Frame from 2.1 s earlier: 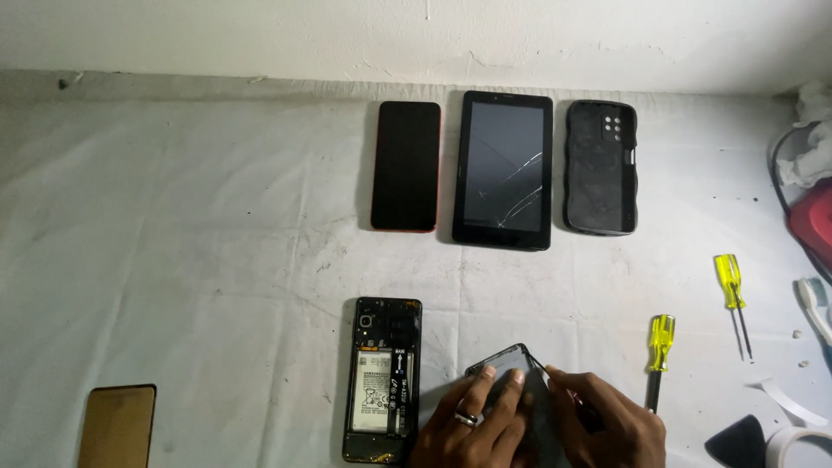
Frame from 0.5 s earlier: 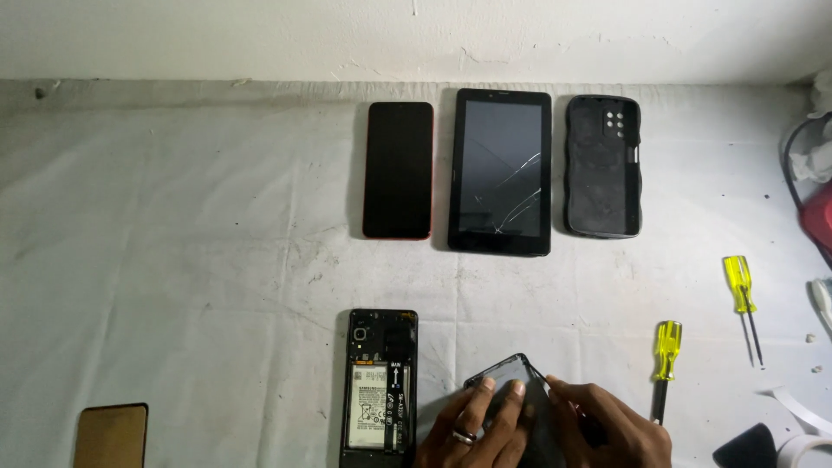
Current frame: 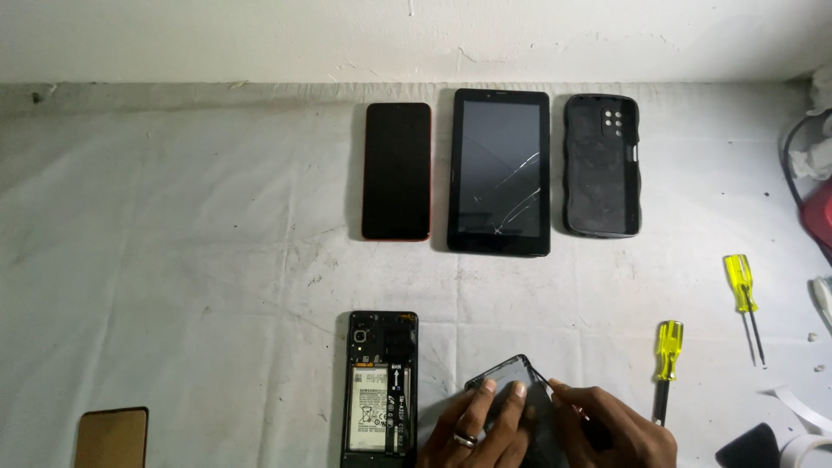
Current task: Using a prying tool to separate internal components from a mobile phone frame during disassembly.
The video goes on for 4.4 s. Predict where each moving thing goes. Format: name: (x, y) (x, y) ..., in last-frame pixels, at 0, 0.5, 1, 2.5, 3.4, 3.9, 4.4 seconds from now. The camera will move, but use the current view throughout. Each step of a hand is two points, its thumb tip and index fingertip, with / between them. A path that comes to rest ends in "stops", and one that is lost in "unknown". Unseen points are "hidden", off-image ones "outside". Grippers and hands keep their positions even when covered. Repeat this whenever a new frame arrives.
left hand: (529, 425)/(521, 432) (529, 426)/(524, 427) (526, 425)/(521, 433) (526, 423)/(529, 415) (527, 424)/(526, 427) stops

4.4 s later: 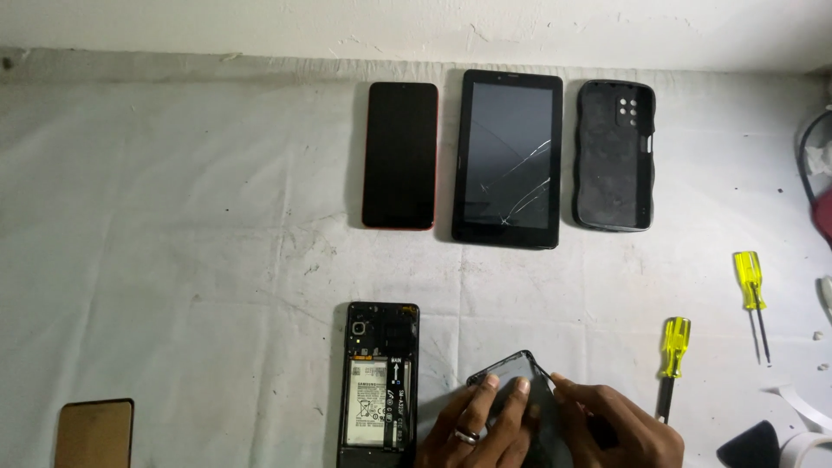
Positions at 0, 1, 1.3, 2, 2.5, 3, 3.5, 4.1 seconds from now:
grey phone back cover: (532, 411) (526, 408) (556, 413) (580, 417) stops
thin red-and-black prying tool: (573, 400) (576, 400) (561, 411) (552, 408) (552, 406) stops
left hand: (533, 424)/(527, 427) (526, 418)/(528, 396) (528, 409)/(497, 382) (515, 437)/(499, 372) (493, 452)/(500, 370) (489, 415)/(500, 379) (499, 428)/(498, 382) (492, 421)/(499, 385)
right hand: (560, 396)/(551, 388) (563, 395)/(556, 383) (546, 424)/(544, 390) (547, 406)/(535, 390) (545, 404)/(533, 381) (547, 407)/(521, 386) stops

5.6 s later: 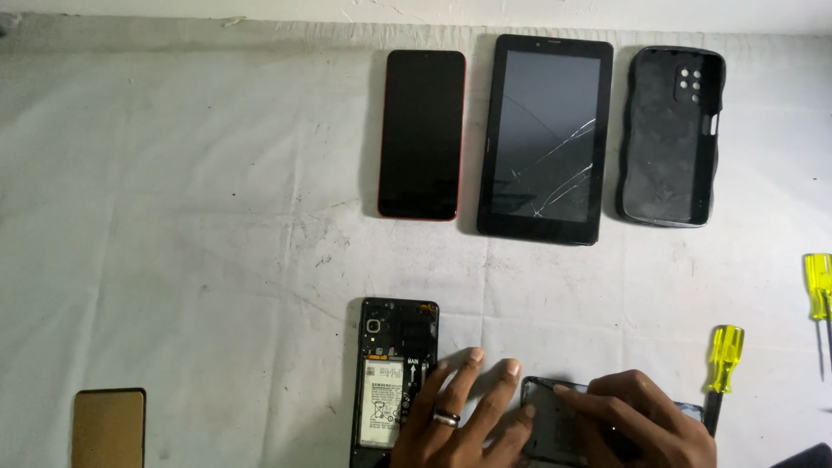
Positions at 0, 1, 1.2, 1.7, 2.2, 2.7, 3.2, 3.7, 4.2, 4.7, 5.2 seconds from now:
thin red-and-black prying tool: (582, 408) (576, 411) (576, 413) (578, 413) (595, 420) (585, 416) (587, 415) (580, 417) stops
left hand: (539, 414)/(531, 411) (543, 409)/(518, 428) (543, 414)/(518, 423) (542, 416)/(527, 422) (545, 418)/(533, 412) (549, 414)/(536, 415) (543, 407)/(527, 379) (553, 406)/(525, 406) (548, 405)/(529, 378) (547, 411)/(543, 406) (544, 412)/(543, 403)
right hand: (577, 409)/(557, 386) (561, 398)/(541, 387) (564, 408)/(542, 391) (564, 402)/(546, 391) (572, 412)/(570, 400) (571, 422)/(561, 397) (571, 419)/(555, 398) (567, 421)/(544, 396) (569, 418)/(547, 388) (567, 411)/(545, 390) (566, 407)/(549, 398)

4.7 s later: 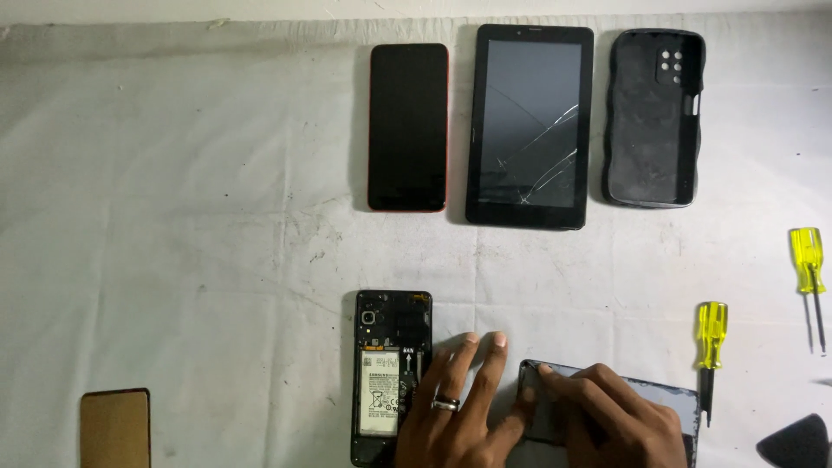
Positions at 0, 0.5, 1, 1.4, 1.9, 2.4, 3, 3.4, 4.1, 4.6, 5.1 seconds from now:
grey phone back cover: (603, 413) (602, 412) (607, 421) (592, 429) (571, 422) (567, 414) (562, 410) (563, 414) stops
thin red-and-black prying tool: (571, 393) (572, 394) (577, 398) (609, 395) (615, 409) (599, 396) (592, 390) stops
left hand: (537, 391)/(534, 387) (535, 392)/(534, 384) (533, 403)/(533, 397) (548, 415)/(547, 392) (566, 428)/(556, 409) (574, 407)/(574, 390) (568, 400)/(562, 380) (564, 394)/(569, 381) (563, 395)/(567, 379) (551, 399)/(552, 390) (566, 399)/(574, 384)
right hand: (560, 392)/(537, 373) (559, 389)/(542, 381) (571, 392)/(545, 377) (602, 394)/(586, 372) (592, 402)/(585, 377) (581, 385)/(573, 368) (579, 381)/(562, 367) (570, 366)/(561, 375) (571, 368)/(562, 368) (578, 377)/(566, 373) (573, 374)/(560, 376)

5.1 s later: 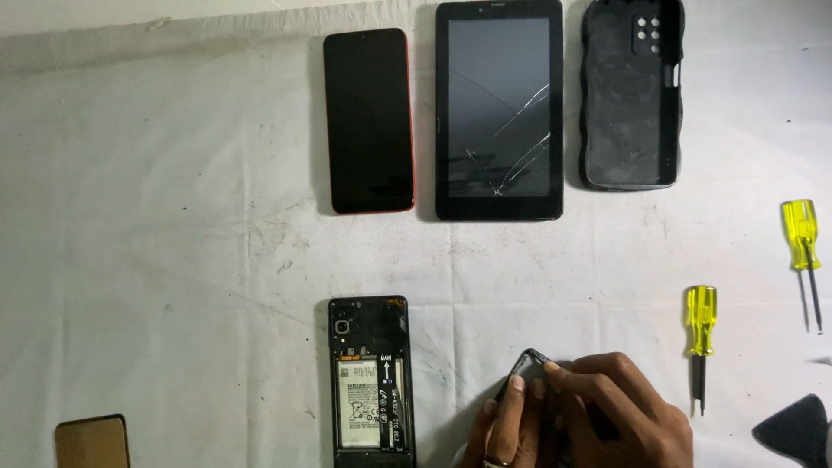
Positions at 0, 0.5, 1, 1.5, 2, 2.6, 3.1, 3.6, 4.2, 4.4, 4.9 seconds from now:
left hand: (553, 399)/(561, 384) (565, 410)/(553, 388) (563, 411)/(564, 388) (564, 406)/(564, 389) (565, 407)/(567, 380) (556, 407)/(563, 383) (558, 433)/(571, 395) (567, 416)/(556, 386) (555, 408)/(565, 381) (557, 420)/(567, 386) (548, 404)/(554, 379)
right hand: (558, 375)/(544, 377) (564, 389)/(558, 385) (577, 402)/(564, 382) (565, 397)/(558, 387) (565, 384)/(554, 412) (558, 377)/(551, 398) (552, 388)/(553, 396) (562, 389)/(556, 393) (557, 389)/(557, 403) stops

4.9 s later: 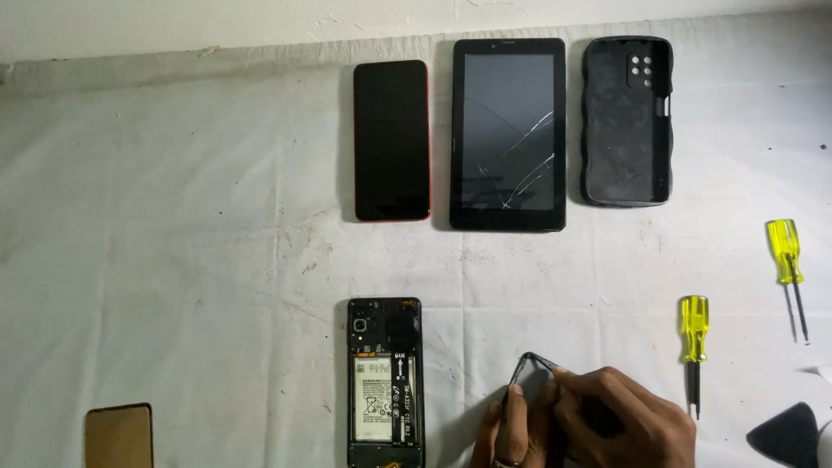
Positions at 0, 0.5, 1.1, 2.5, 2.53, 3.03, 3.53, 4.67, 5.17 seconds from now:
thin red-and-black prying tool: (577, 393) (579, 391) (573, 393) (574, 394) (575, 395) (573, 396) (571, 394) (596, 394) (594, 392)
left hand: (550, 402)/(556, 378) (549, 415)/(553, 382) (555, 403)/(558, 374) (557, 405)/(559, 377) (557, 407)/(562, 379) (558, 400)/(556, 374) (559, 403)/(554, 375) (582, 418)/(544, 396) (562, 413)/(548, 402)
right hand: (557, 387)/(557, 397) (557, 385)/(553, 391) (555, 384)/(549, 395) (558, 391)/(554, 400) (559, 391)/(557, 402) (555, 386)/(554, 404) (560, 387)/(551, 399) (579, 413)/(565, 371) (568, 406)/(564, 367)

